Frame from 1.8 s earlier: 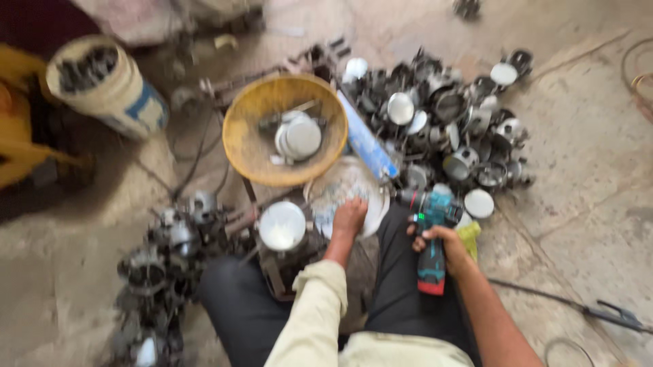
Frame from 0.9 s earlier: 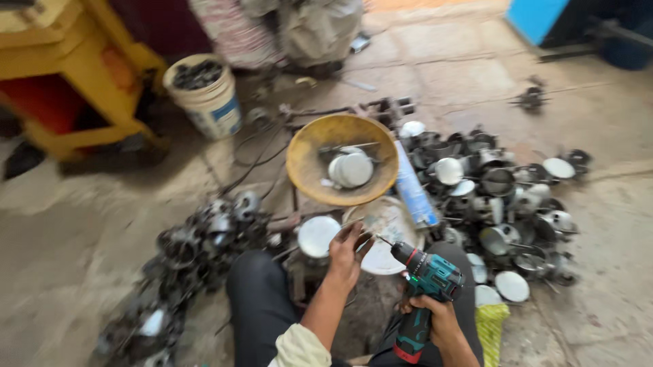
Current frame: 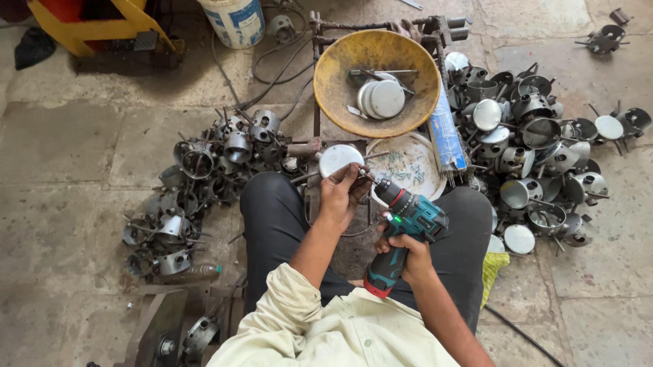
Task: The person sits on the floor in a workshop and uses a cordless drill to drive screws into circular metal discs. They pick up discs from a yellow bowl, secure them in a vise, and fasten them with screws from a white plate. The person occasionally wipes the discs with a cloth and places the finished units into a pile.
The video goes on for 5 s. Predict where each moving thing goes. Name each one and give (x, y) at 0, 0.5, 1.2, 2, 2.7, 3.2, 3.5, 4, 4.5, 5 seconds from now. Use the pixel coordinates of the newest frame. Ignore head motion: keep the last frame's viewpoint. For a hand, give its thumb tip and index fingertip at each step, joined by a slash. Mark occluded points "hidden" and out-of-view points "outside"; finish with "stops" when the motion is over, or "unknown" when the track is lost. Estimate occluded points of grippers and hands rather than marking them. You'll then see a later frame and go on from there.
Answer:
teal cordless drill: (410, 224) (424, 241) (425, 242) (405, 242) (397, 236) (389, 209) (369, 165) (360, 163) (362, 161) (365, 161)
metal housing with disc lid: (341, 163) (341, 163) (346, 172) (349, 175) (349, 176) (346, 174) (339, 175) stops
small screw: (364, 173) (373, 184) (383, 196) (359, 202) (355, 199) hidden hidden hidden hidden hidden
left hand: (353, 167)/(359, 167) (346, 180)/(339, 170) (350, 199)/(329, 155) (350, 205)/(335, 166) (350, 207)/(336, 170) (348, 203)/(343, 178) (348, 199)/(341, 177) stops
right hand: (393, 242)/(385, 217) (403, 254)/(404, 237) (409, 257)/(409, 241) (398, 261)/(405, 253) (393, 253)/(401, 244) (402, 227)/(399, 218) (392, 184)/(395, 172) (385, 177)/(395, 173) (386, 176)/(392, 171) (388, 177)/(385, 166)

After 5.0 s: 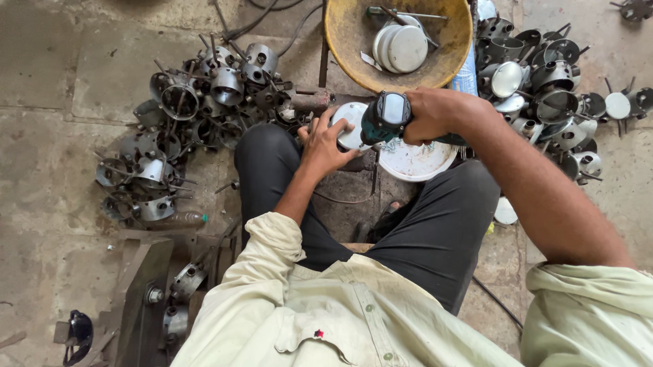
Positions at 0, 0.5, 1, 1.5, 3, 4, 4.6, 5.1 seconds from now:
teal cordless drill: (388, 116) (385, 124) (402, 143) (448, 170) (381, 121) (455, 125) (485, 181) (470, 181)
metal housing with disc lid: (351, 124) (351, 126) (355, 128) (354, 135) (351, 118) (355, 119) (366, 117) (372, 115)
left hand: (357, 155)/(349, 131) (358, 158)/(349, 134) (355, 161)/(350, 134) (354, 167)/(350, 142) (358, 150)/(349, 127) (352, 134)/(341, 103) (354, 110)/(340, 94) (385, 141)/(368, 83)
right hand: (413, 138)/(409, 124) (414, 132)/(420, 126) (432, 154)/(430, 147) (452, 188)/(441, 170) (412, 133)/(422, 127) (448, 155)/(445, 122) (464, 198)/(466, 174) (450, 197)/(452, 177)

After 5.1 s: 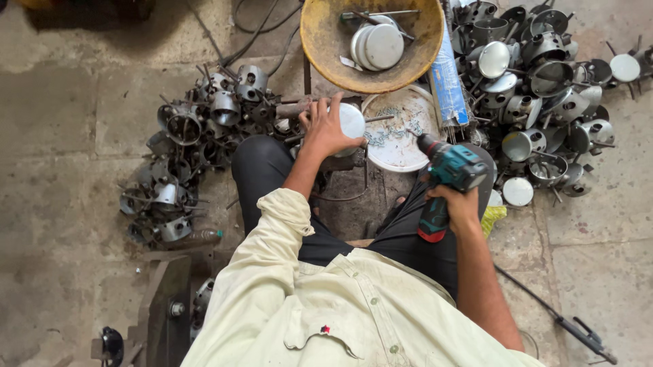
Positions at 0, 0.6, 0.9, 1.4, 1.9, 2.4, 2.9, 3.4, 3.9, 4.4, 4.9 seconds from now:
teal cordless drill: (451, 173) (382, 117) (377, 115) (393, 146) (391, 141) (354, 116) (353, 120) (354, 119) (357, 118) (374, 101) (378, 101)
metal housing with disc lid: (349, 123) (343, 126) (344, 126) (344, 125) (344, 125) (335, 125) (333, 124) (333, 123) (334, 121) (341, 124) (342, 126)
left hand: (364, 147)/(340, 94) (354, 150)/(325, 106) (354, 149)/(329, 107) (355, 151)/(337, 120) stops
right hand: (433, 192)/(434, 172) (376, 141)/(375, 127) (374, 140)/(371, 129) (398, 173)/(392, 158) (398, 164)/(391, 147) (381, 130)/(385, 120) (386, 123)/(388, 115) (380, 127)/(374, 114) (382, 126)/(378, 108) (391, 123)/(390, 110) (385, 124)/(378, 103)

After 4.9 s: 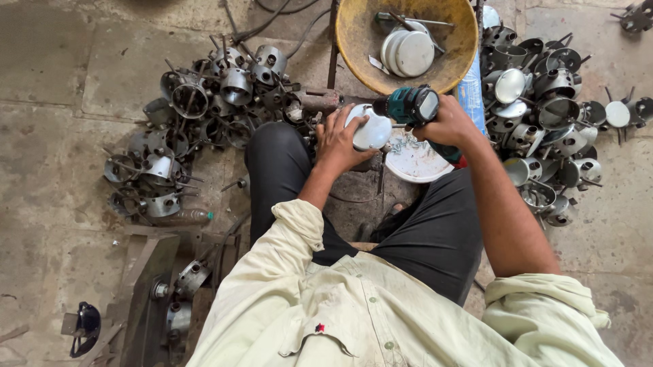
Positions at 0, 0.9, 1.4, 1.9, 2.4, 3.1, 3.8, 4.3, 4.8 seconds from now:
teal cordless drill: (414, 109) (418, 105) (387, 83) (388, 77) (415, 127) (412, 127) (415, 128) (415, 129) (386, 130)
left hand: (374, 157)/(365, 119) (374, 157)/(364, 111) (374, 155)/(367, 116) (375, 155)/(367, 117) (378, 153)/(373, 129) (376, 152)/(374, 132) (377, 152)/(375, 132) (377, 151)/(375, 132) (375, 152)/(370, 136)
right hand: (418, 134)/(414, 110) (419, 134)/(410, 117) (407, 103)/(408, 99) (409, 102)/(409, 100) (436, 155)/(438, 143) (426, 153)/(423, 134) (425, 152)/(425, 143) (424, 153)/(424, 141) (418, 138)/(424, 129)

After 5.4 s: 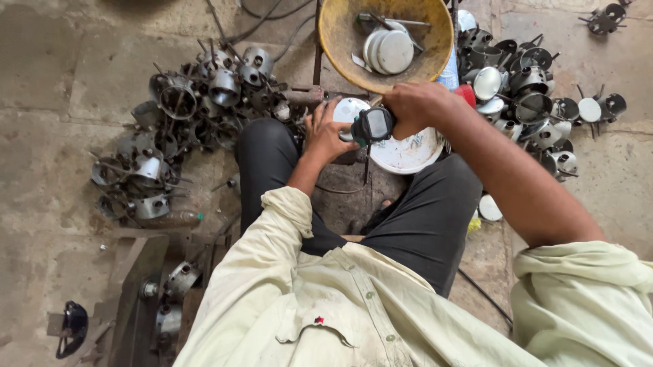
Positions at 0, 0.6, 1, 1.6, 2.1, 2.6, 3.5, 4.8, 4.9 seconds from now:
teal cordless drill: (372, 125) (461, 229) (446, 245) (449, 248) (468, 234) (477, 237) (463, 230) (465, 235) (461, 239)
metal housing with disc lid: (349, 116) (368, 123) (482, 79) (562, 65) hidden hidden hidden hidden hidden
open metal housing with rods: hidden hidden hidden hidden (233, 180) (226, 182) (209, 186) (412, 125) (436, 101)
left hand: (361, 149)/(354, 132) (370, 145)/(361, 94) (479, 78)/(436, 62) (224, 128)/(215, 123) (233, 218)/(215, 210) (251, 202)/(234, 189) (208, 174)/(191, 173) (363, 139)/(367, 117) (384, 117)/(388, 81)
right hand: (404, 133)/(400, 120) (466, 248)/(469, 210) (451, 260)/(458, 225) (447, 268)/(454, 230) (455, 263)/(460, 225) (468, 264)/(470, 241) (450, 251)/(460, 228) (456, 257)/(460, 231) (457, 258)/(462, 227)

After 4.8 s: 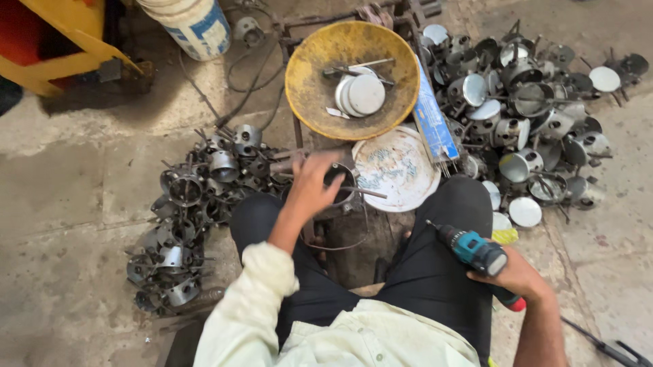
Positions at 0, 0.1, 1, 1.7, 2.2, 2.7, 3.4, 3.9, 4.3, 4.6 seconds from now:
teal cordless drill: (475, 252) (471, 258) (438, 265) (439, 231) (439, 227) (448, 256) (453, 264) (459, 264) (435, 251) (436, 256)
open metal housing with rods: (338, 187) (351, 159) stops
round metal disc: (365, 94) (365, 94) (353, 100) (352, 89) (325, 144) (336, 167) (344, 157) stops
left hand: (340, 179)/(338, 158) (358, 151)/(352, 118) (346, 111)/(362, 79) (355, 118)/(338, 56) (336, 172)/(318, 106) (334, 198)/(329, 136) (352, 184)/(330, 133) (408, 179)/(413, 171) (390, 159)/(390, 162) (391, 166)/(394, 161)
right hand: (470, 278)/(470, 248) (470, 279)/(471, 244) (446, 278)/(439, 240) (457, 244)/(444, 226) (461, 233)/(448, 210) (463, 280)/(459, 230) (473, 284)/(459, 237) (469, 301)/(463, 237) (450, 288)/(448, 229) (457, 293)/(449, 233)

